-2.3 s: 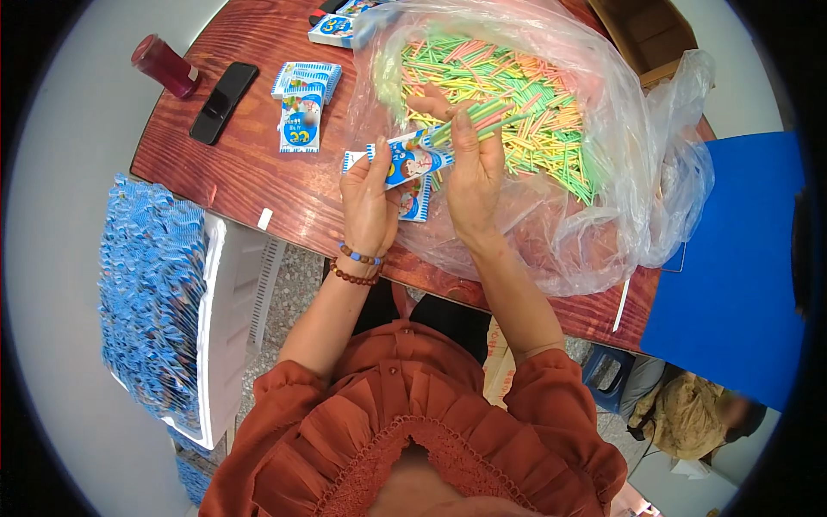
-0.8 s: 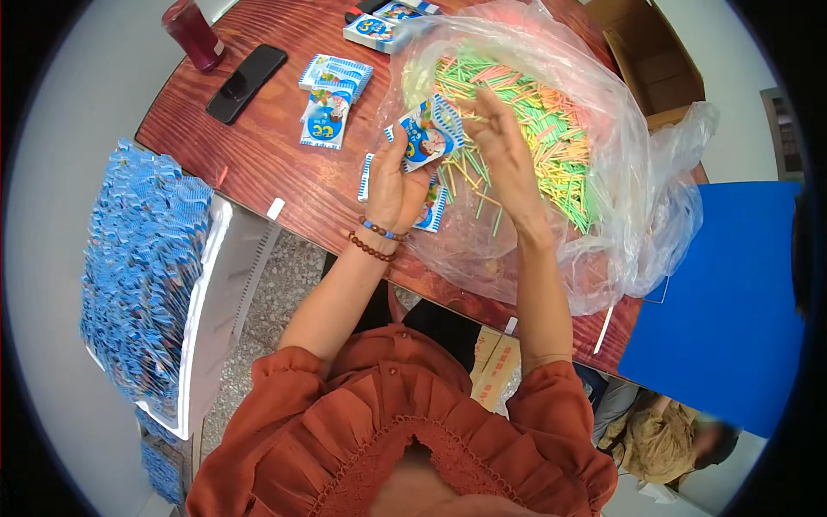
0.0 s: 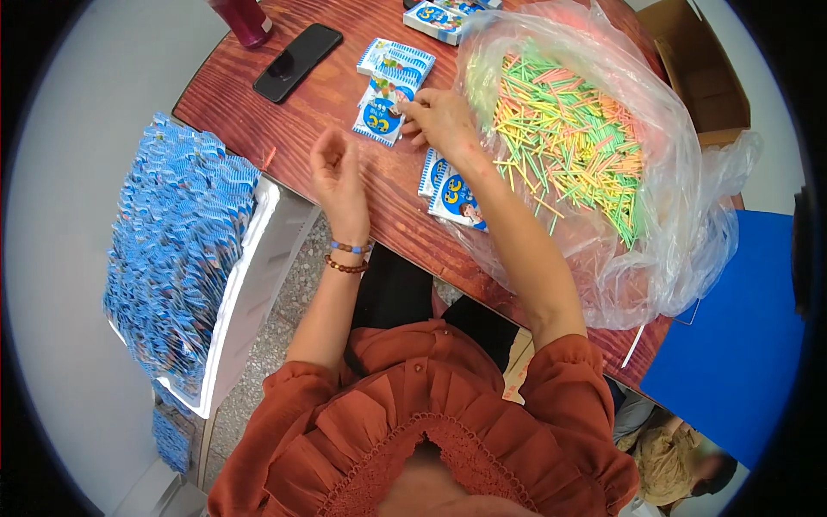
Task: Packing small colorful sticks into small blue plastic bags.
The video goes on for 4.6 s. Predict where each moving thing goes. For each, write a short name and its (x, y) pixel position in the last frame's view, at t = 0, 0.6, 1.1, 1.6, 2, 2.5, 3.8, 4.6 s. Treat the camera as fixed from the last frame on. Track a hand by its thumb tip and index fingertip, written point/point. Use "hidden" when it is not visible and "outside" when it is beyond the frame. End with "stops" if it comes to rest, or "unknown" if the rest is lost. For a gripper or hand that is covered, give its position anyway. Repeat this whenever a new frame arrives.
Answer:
small blue and white plastic bag: (455, 200) (463, 198) (457, 177) (459, 179) (472, 177) (475, 175) (469, 182) (479, 174)
left hand: (346, 147)/(337, 133) (456, 188)/(433, 160) (443, 171)/(436, 161) (447, 168)/(448, 165) (455, 164)/(459, 164) (453, 160)/(470, 169) (458, 169)/(471, 176) (456, 160)/(473, 169)
right hand: (405, 106)/(406, 113) (481, 192)/(497, 183) (486, 178)/(489, 168) (486, 175)/(481, 173) (501, 178)/(495, 176) (526, 199)/(530, 180) (596, 127)/(604, 127) (588, 170)/(573, 146)

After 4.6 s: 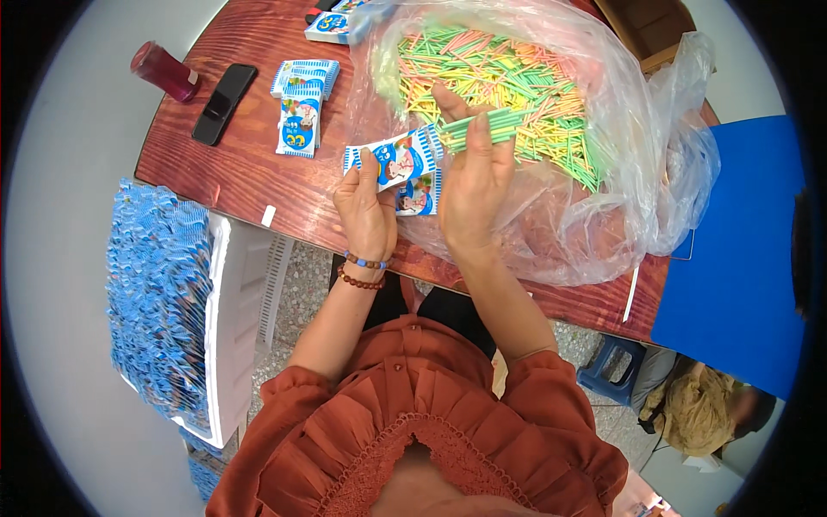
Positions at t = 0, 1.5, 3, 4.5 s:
small blue and white plastic bag: (397, 159) (317, 132) (295, 136) (295, 136)
small blue and white plastic bag: (416, 196) (416, 196) (401, 182) (389, 164)
left hand: (365, 152)/(385, 156) (299, 149)/(317, 128) (381, 170)/(366, 164) (354, 153)/(377, 154)
right hand: (485, 117)/(465, 99) (352, 125)/(345, 122) (478, 152)/(484, 144) (448, 154)/(443, 137)

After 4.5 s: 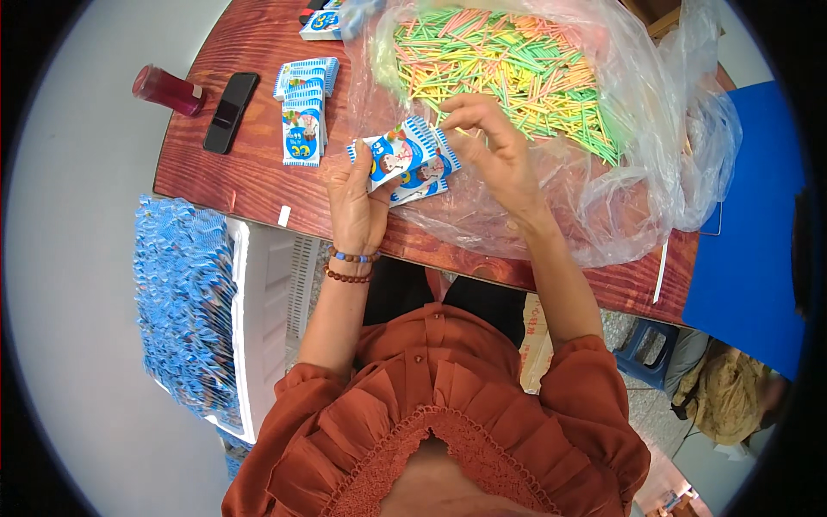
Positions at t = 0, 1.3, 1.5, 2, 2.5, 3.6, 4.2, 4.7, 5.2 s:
small blue and white plastic bag: (394, 154) (390, 160) (391, 161) (395, 146) (400, 142) (384, 122) (284, 154) (298, 144) (299, 145)
bunch of mostly green sticks: hidden hidden hidden (537, 30) (482, 84) hidden hidden hidden hidden
left hand: (359, 146)/(382, 145) (365, 155)/(386, 151) (366, 155)/(387, 151) (368, 142)/(391, 143) (374, 135)/(402, 133) (366, 125)/(390, 109) (277, 170)/(280, 158) (276, 175)/(260, 170) (394, 165)/(367, 154)
right hand: (452, 138)/(444, 121) (532, 48)/(537, 41) (539, 50)/(541, 41) (525, 30)/(511, 33) (462, 84)/(439, 72) (415, 103)/(421, 55) (300, 133)/(306, 136) (311, 124)/(316, 130) (426, 134)/(434, 118)

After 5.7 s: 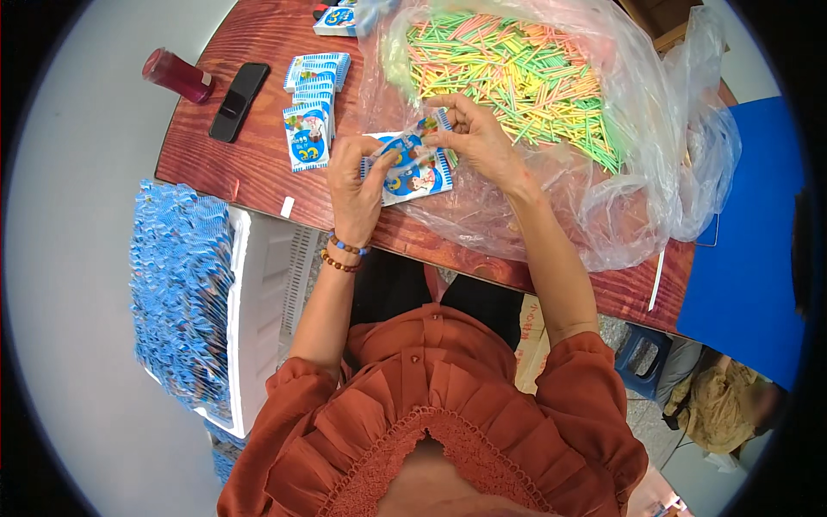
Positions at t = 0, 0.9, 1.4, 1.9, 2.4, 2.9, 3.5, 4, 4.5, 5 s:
small blue and white plastic bag: (407, 147) (409, 152) (416, 152) (407, 156) (404, 167) (402, 164) (397, 159) (413, 139) stops
bunch of yellow, pink and green sticks: hidden hidden hidden hidden hidden hidden (487, 10) (486, 90) (477, 103) (449, 119)
left hand: (393, 155)/(384, 152) (379, 140)/(395, 143) (384, 138)/(405, 141) (379, 142)/(396, 147) (368, 149)/(386, 149) (366, 149)/(383, 140) (363, 143)/(381, 143) (379, 133)/(398, 140) (379, 136)/(400, 145) (377, 136)/(401, 135)
right hand: (430, 134)/(428, 123) (445, 142)/(441, 145) (440, 186)/(432, 156) (469, 156)/(451, 145) (477, 35)/(468, 27) (479, 34)/(473, 25) (488, 18)/(483, 16) (489, 79)/(478, 64) (476, 92)/(465, 82) (469, 101)/(443, 72)

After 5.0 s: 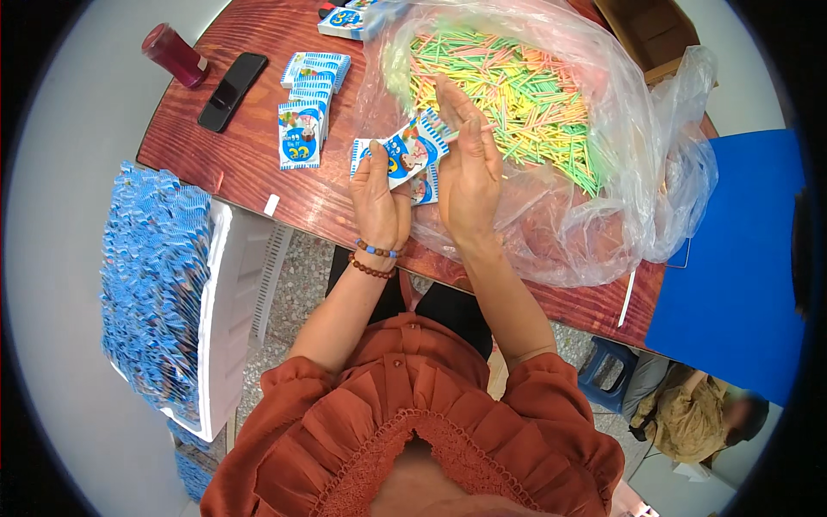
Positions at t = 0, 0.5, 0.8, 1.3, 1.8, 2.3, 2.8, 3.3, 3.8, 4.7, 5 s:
small blue and white plastic bag: (407, 150) (363, 134) (296, 163) (298, 147) stops
small blue and white plastic bag: (424, 187) (424, 187) (424, 187) (424, 187) (403, 183) (390, 167) (382, 159) (384, 161) (398, 168) (374, 162) (372, 162)
left hand: (373, 142)/(396, 144) (336, 142)/(344, 129) (278, 172)/(276, 159) (365, 179)/(352, 169) (390, 179)/(367, 161) (379, 164)/(367, 163) (368, 147)/(371, 147) (353, 151)/(361, 148) (363, 148)/(378, 150) (338, 155)/(355, 157) (340, 154)/(360, 162)
right hand: (472, 119)/(449, 88) (422, 120)/(410, 109) (315, 133)/(326, 139) (423, 94)/(431, 93) (449, 109)/(455, 95) (415, 148)/(418, 145) (406, 150)/(403, 153) (416, 152)/(413, 159) (415, 201)/(404, 175) (455, 124)/(445, 121) (436, 68)/(440, 56)

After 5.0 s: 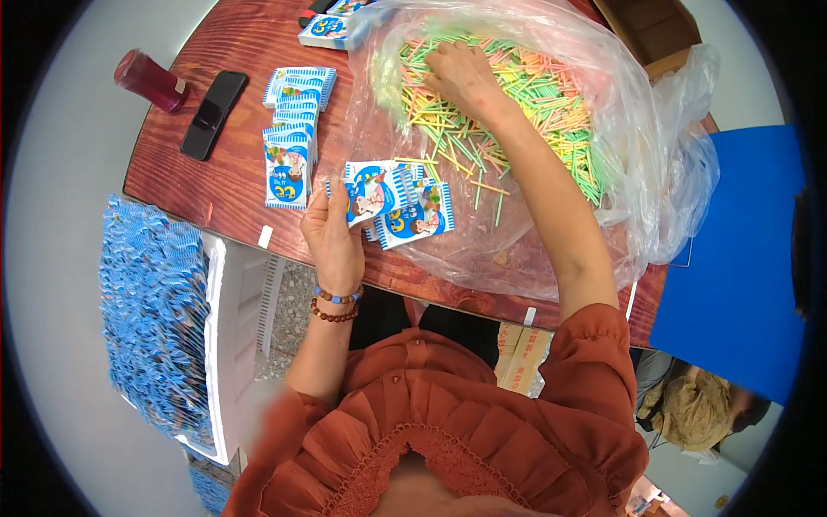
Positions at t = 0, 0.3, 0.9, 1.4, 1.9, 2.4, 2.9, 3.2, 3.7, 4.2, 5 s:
small blue and white plastic bag: (367, 191) (366, 188) (367, 188) (369, 189) (405, 118) (419, 136) (424, 149) (423, 145) (422, 132) (320, 154) (274, 191)
bunch of pink and green sticks: hidden hidden (452, 44) (487, 53) (484, 96) (540, 121) (516, 125) (497, 122) hidden hidden hidden
left hand: (332, 182)/(354, 189) (335, 181)/(353, 181) (337, 180)/(357, 179) (338, 179)/(361, 178) (386, 118)/(413, 108) (386, 124)/(411, 117) (385, 134)/(414, 128) (389, 132)/(415, 126) (386, 129)/(412, 113) (297, 157)/(317, 129) (284, 208)/(271, 196)
right hand: (429, 74)/(432, 61) (425, 69)/(430, 60) (444, 49)/(448, 50) (473, 39)/(464, 48) (481, 82)/(460, 84) (536, 106)/(488, 98) (501, 114)/(452, 87) (481, 113)/(450, 82) (436, 115)/(438, 73) (360, 156)/(348, 143) (382, 152)/(387, 140)

